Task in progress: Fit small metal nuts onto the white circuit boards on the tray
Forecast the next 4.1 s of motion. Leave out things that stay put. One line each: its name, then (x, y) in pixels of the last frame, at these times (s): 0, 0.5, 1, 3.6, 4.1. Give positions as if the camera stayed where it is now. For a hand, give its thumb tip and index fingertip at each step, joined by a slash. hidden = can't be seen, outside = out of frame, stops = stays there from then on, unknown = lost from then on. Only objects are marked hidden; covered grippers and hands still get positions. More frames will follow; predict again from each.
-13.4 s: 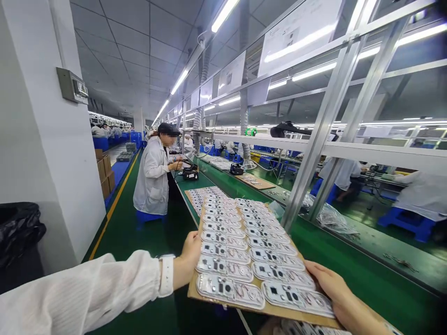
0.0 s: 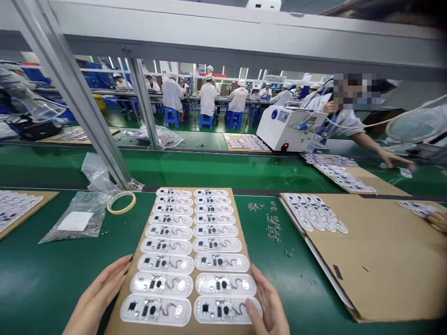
cardboard tray of white circuit boards: (193, 249) (195, 243) (193, 249) (200, 197) (193, 254)
left hand: (119, 271)/(123, 260) (124, 268)/(135, 258) (114, 259)/(128, 247) (128, 200)/(134, 208) (127, 257)/(137, 253)

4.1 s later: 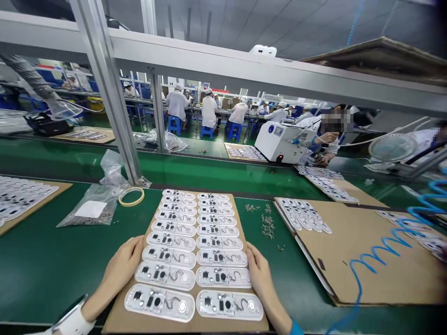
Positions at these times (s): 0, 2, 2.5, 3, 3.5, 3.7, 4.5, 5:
cardboard tray of white circuit boards: (196, 247) (194, 217) stops
labelled clear bag of metal nuts: (92, 207) (102, 202) (89, 216) (83, 220) (76, 227) (78, 225) (79, 229) (80, 236)
crumpled empty plastic bag: (112, 168) (112, 168) (112, 168) (111, 174) (113, 171) (109, 174) (107, 181) (107, 181)
roll of yellowish tape: (131, 196) (131, 196) (131, 196) (131, 196) (131, 196) (131, 196) (100, 197) (105, 198)
left hand: (142, 239)/(148, 240) (109, 200)/(104, 196) (88, 216)/(90, 218) (80, 221)/(84, 224) (65, 237)/(67, 235) (81, 239)/(74, 217) (80, 244)/(63, 218) (84, 248)/(68, 216)

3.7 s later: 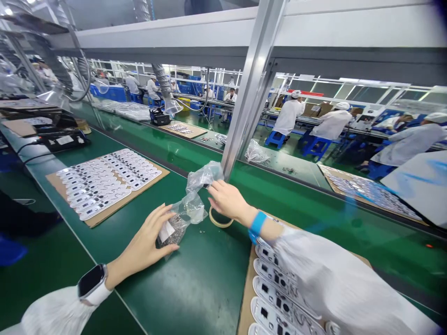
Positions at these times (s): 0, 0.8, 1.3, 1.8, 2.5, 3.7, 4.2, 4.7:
labelled clear bag of metal nuts: (176, 224) (174, 227) (173, 234) (171, 232) (176, 230) hidden (166, 224) (166, 224)
roll of yellowish tape: (221, 216) (192, 197) stops
handful of small metal nuts: hidden hidden hidden (178, 224) (196, 203) (214, 237) (207, 239) (214, 236)
left hand: (175, 241)/(174, 212) (172, 243)/(165, 209) (173, 247)/(169, 209) (171, 243)/(170, 206) (165, 243)/(169, 206) unknown
right hand: (209, 203)/(211, 196) (209, 202)/(200, 199) (173, 239)/(174, 226) (177, 236)/(174, 228) (204, 207)/(200, 200) (226, 226)/(219, 224) (217, 235)/(218, 236) (228, 225)/(225, 217)

